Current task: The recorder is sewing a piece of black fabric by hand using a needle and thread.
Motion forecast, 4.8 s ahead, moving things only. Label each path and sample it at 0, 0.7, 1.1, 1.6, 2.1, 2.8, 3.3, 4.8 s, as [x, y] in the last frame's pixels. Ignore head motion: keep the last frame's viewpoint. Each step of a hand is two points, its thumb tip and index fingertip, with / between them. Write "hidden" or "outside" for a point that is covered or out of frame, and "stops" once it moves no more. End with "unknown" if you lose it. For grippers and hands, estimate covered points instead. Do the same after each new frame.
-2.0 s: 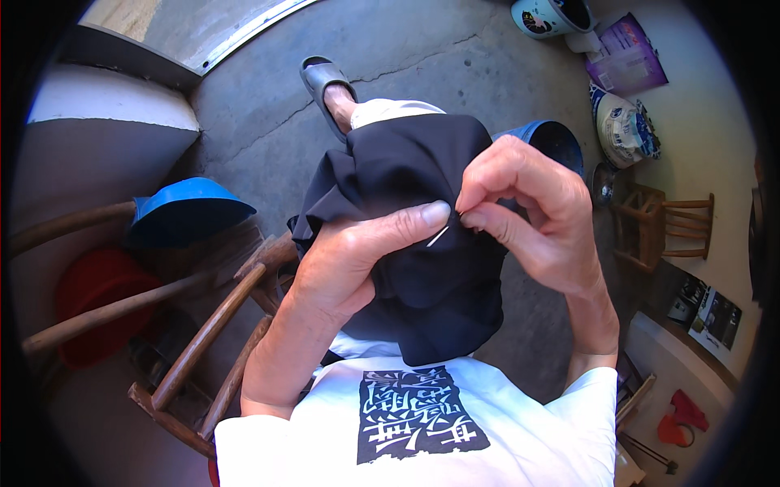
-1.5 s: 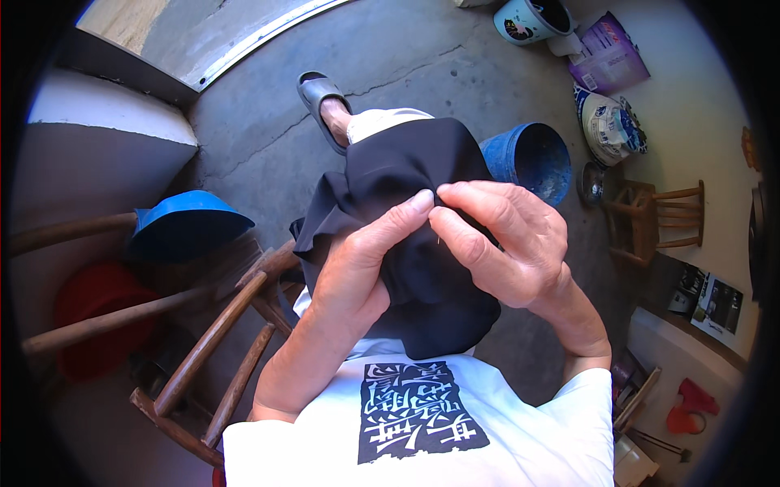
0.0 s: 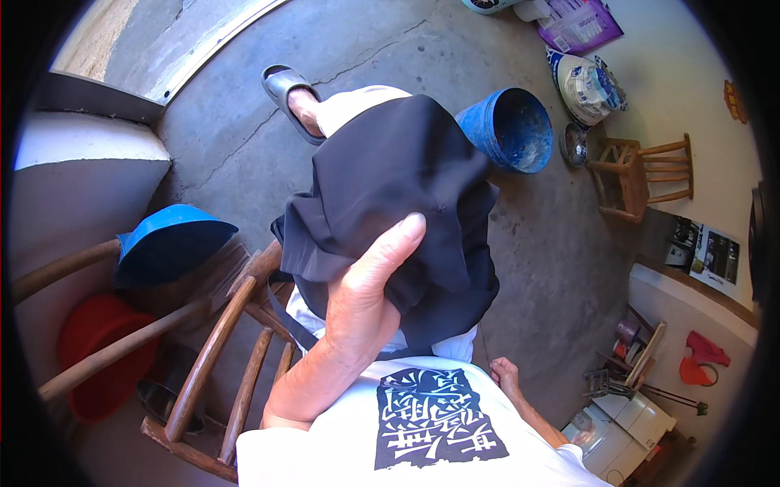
sewing needle with black thread: hidden hidden hidden [442, 185] [453, 185] [467, 187] [449, 238] hidden
left hand: [411, 223]/[407, 189] [436, 230]/[411, 197] [429, 227]/[395, 186] [433, 225]/[409, 186] [416, 213]/[412, 198] [432, 224]/[421, 202] [435, 230]/[425, 201] [405, 201]/[412, 188]
right hand: [493, 361]/[494, 365] [475, 198]/[469, 184] [456, 192]/[453, 200] [446, 192]/[455, 197] unknown

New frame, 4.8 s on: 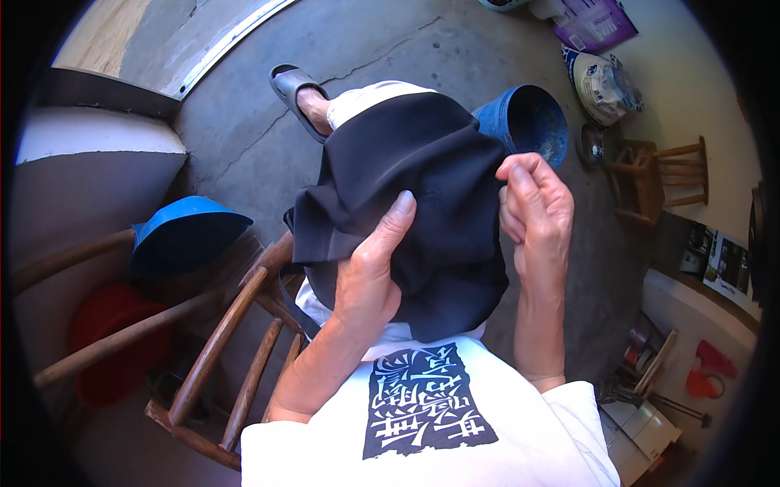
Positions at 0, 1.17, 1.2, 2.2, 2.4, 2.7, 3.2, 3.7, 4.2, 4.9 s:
sewing needle with black thread: hidden [454, 240] [450, 232] [494, 152] [499, 142] [504, 162] [612, 177] [718, 238] [586, 224] hidden
left hand: [398, 198]/[410, 185] [408, 213]/[407, 192] [409, 215]/[407, 193] [351, 182]/[375, 170] [359, 191]/[381, 184] [363, 186]/[387, 179] [349, 177]/[375, 169] [399, 191]/[407, 177] [397, 184]/[405, 167] [380, 175]/[394, 163]
right hand: [513, 169]/[502, 177] [471, 259]/[468, 281] [475, 246]/[472, 262] [481, 109]/[483, 118] [512, 158]/[505, 162] [521, 179]/[509, 187] [631, 200]/[615, 197] [722, 262]/[719, 242] [605, 258]/[582, 260] [707, 271]/[705, 258]

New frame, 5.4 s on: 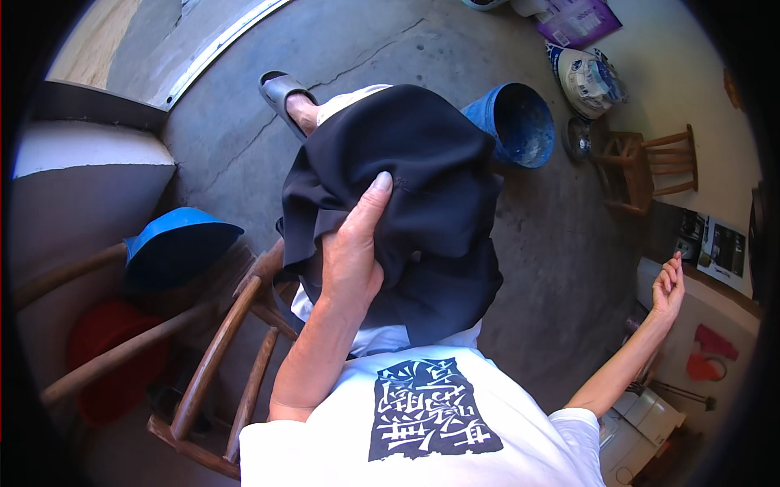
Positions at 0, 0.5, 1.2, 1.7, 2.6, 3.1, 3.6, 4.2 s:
sewing needle with black thread: hidden [467, 241] [435, 226] [434, 226] [432, 221] [440, 232] [476, 199] [448, 243]
left hand: [380, 179]/[392, 169] [407, 201]/[389, 175] [406, 207]/[393, 187] [408, 214]/[392, 192] [407, 214]/[395, 191] [396, 206]/[390, 185] [418, 222]/[401, 190] [411, 218]/[390, 185]
right hand: [679, 262]/[677, 251] [482, 249]/[464, 236] [447, 241]/[425, 230] [447, 238]/[424, 229] [443, 237]/[426, 233] [447, 245]/[436, 245] [483, 211]/[471, 220] [465, 243]/[453, 262]

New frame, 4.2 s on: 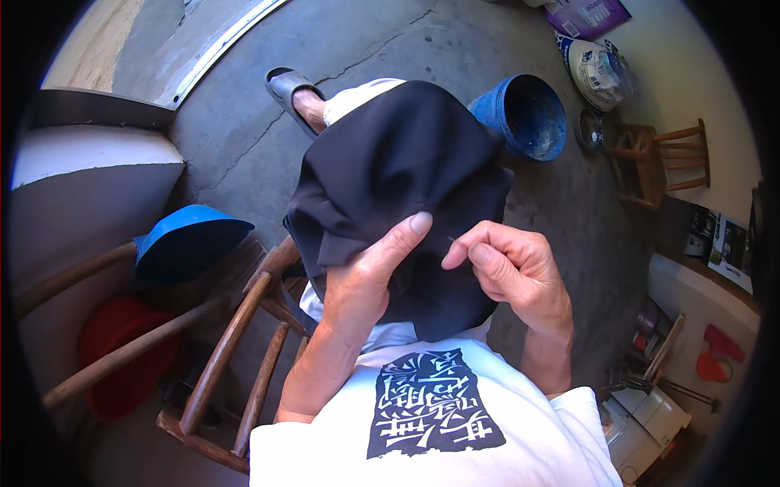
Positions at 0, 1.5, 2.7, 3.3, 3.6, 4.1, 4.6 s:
black fabric: [402, 205] [400, 210] [406, 213] [402, 237] stops
sewing needle with black thread: [457, 243] [595, 151] [528, 88] [531, 59] [518, 62] [491, 62] [573, 61]
left hand: [420, 218]/[398, 184] [389, 201]/[397, 190] [369, 206]/[360, 181] [434, 181]/[443, 131] [445, 162]/[466, 141] [354, 147]/[383, 175] [316, 163]/[343, 189]
right hand: [474, 244]/[462, 263] [588, 168]/[563, 186] [555, 99]/[523, 130] [563, 74]/[514, 131] [547, 79]/[496, 124] [511, 86]/[477, 116] [558, 77]/[526, 92]

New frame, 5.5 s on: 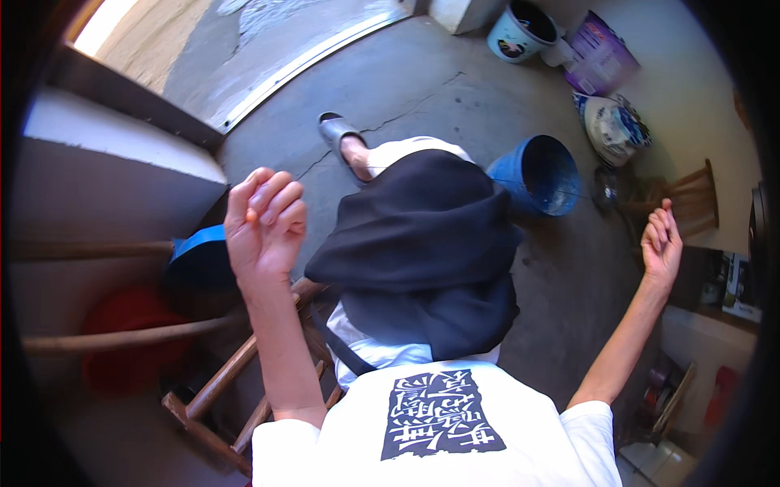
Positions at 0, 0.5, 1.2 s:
left hand: [246, 176]/[246, 193] [257, 181]/[256, 195] [343, 202]/[369, 209]
right hand: [665, 208]/[662, 196] [658, 209]/[654, 198] [513, 197]/[503, 206]

